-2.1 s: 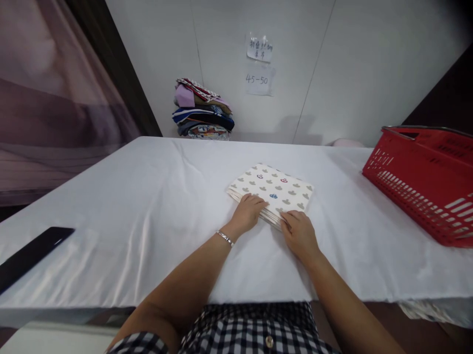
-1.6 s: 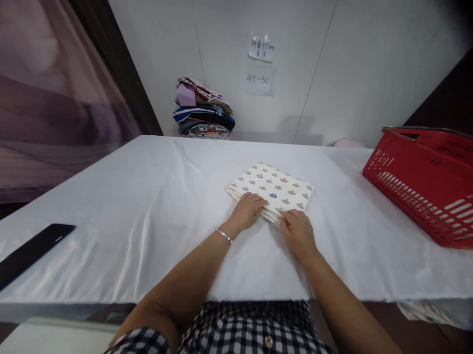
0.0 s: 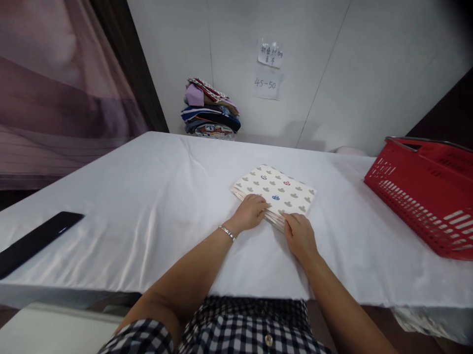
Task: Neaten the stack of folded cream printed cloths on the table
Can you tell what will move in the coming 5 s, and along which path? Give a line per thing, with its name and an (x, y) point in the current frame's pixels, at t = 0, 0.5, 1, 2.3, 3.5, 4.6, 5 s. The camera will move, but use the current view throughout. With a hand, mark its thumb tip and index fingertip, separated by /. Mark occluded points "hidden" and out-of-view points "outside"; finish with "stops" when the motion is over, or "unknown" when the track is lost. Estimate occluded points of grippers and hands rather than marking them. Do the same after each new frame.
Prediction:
stack of folded cream printed cloths: (274, 193) (274, 193) (274, 193) (275, 194) (272, 203) stops
left hand: (265, 211)/(272, 208) (263, 213)/(272, 208) (262, 214)/(271, 210) (236, 188)/(240, 188) (263, 197)/(257, 185) (263, 187)/(255, 177) (263, 187)/(255, 177)
right hand: (287, 222)/(281, 214) (288, 223)/(281, 216) (286, 225)/(281, 220) (280, 222)/(274, 218) (281, 196)/(286, 188) (286, 188)/(291, 180) (287, 188)/(291, 181)

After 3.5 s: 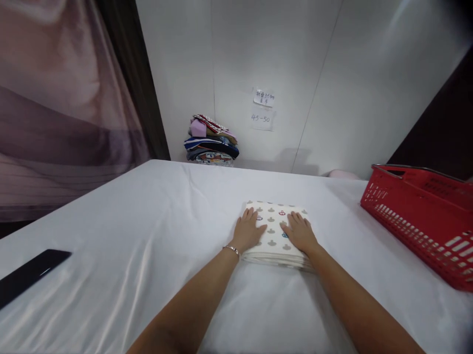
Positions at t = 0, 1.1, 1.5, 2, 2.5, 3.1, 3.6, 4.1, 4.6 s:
left hand: (266, 226)/(259, 213) (265, 215)/(256, 204) (265, 215)/(256, 204) (253, 226)/(244, 216) (258, 233)/(246, 223) (274, 256)/(277, 251) (276, 252)/(276, 254) stops
right hand: (283, 225)/(288, 215) (288, 216)/(292, 207) (289, 216)/(292, 207) (313, 240)/(318, 230) (313, 240)/(317, 232) (311, 256)/(305, 248) (306, 256)/(297, 254) (306, 255)/(303, 259) (309, 256)/(301, 255)

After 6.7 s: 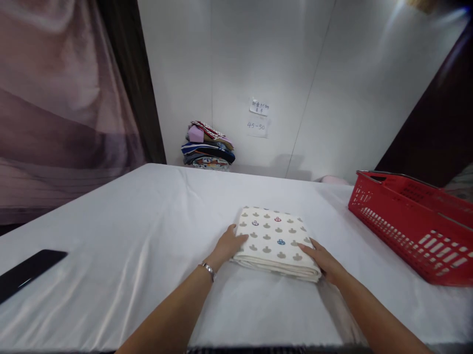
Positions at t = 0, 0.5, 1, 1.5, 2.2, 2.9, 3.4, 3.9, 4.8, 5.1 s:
stack of folded cream printed cloths: (274, 240) (252, 239) (251, 232) (252, 244) (249, 244) (250, 240) stops
left hand: (245, 236)/(235, 225) (216, 209)/(214, 212) (225, 207)/(216, 198) (217, 223)/(216, 222) (220, 235)/(220, 235) (221, 237)/(222, 241) (218, 232)/(220, 239) stops
right hand: (301, 244)/(301, 239) (287, 263)/(283, 256) (275, 234)/(279, 223) (278, 244)/(279, 229) (228, 213)/(228, 209) (231, 226)/(230, 217) (228, 230)/(225, 226) (219, 233)/(228, 236) (225, 235)/(228, 234) (230, 232)/(230, 234)

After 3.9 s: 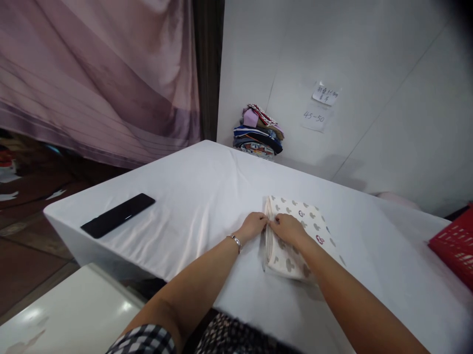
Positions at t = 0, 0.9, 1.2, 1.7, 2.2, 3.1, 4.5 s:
left hand: (266, 221)/(268, 228) (266, 221)/(268, 223) (269, 221)/(270, 227) (267, 220)/(268, 224) (268, 221)/(266, 221) (266, 222)/(268, 227) (266, 209)/(268, 211)
right hand: (270, 221)/(276, 226) (275, 225)/(276, 224) (280, 223)/(278, 225) (276, 224)/(274, 223) (276, 224)/(274, 224) (271, 225)/(271, 225) (271, 268)/(266, 249)

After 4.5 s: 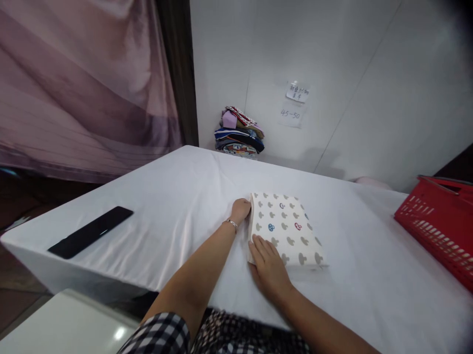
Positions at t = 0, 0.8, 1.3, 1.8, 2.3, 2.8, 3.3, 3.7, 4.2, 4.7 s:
stack of folded cream printed cloths: (284, 229) (283, 228) (279, 230) (293, 219) (299, 215) (296, 219) (297, 219) (298, 220) (293, 222) (297, 221)
left hand: (249, 206)/(251, 208) (254, 201)/(251, 202) (254, 202)/(247, 190) (263, 217)/(258, 213) (271, 216)/(276, 207) (269, 206)/(261, 197) (280, 224)/(278, 207) (287, 230)/(285, 218) (297, 227)/(294, 213) (277, 214)/(264, 201)
right hand: (255, 260)/(249, 243) (258, 268)/(250, 249) (311, 243)/(316, 227) (318, 201)/(315, 198) (295, 253)/(290, 233) (329, 229)/(335, 225) (322, 228)/(321, 216) (316, 232)/(311, 221) (302, 207)/(304, 200) (324, 220)/(331, 213)

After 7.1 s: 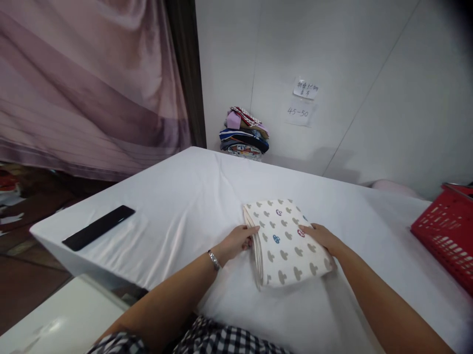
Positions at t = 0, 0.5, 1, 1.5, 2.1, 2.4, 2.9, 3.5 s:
stack of folded cream printed cloths: (285, 242) (291, 249) (300, 251) (306, 248) (313, 251) (304, 243) (289, 244) (298, 250)
left hand: (262, 227)/(258, 232) (266, 233)/(263, 232) (297, 232)/(290, 225) (313, 232)/(306, 230) (315, 239)/(306, 233) (307, 226)/(299, 222) (276, 225)/(276, 227) (273, 240)/(272, 236)
right hand: (300, 226)/(303, 230) (307, 234)/(308, 233) (307, 237)/(307, 232) (299, 251)/(312, 217) (306, 250)/(306, 226) (302, 237)/(301, 219) (311, 232)/(311, 218) (315, 230)/(321, 221)

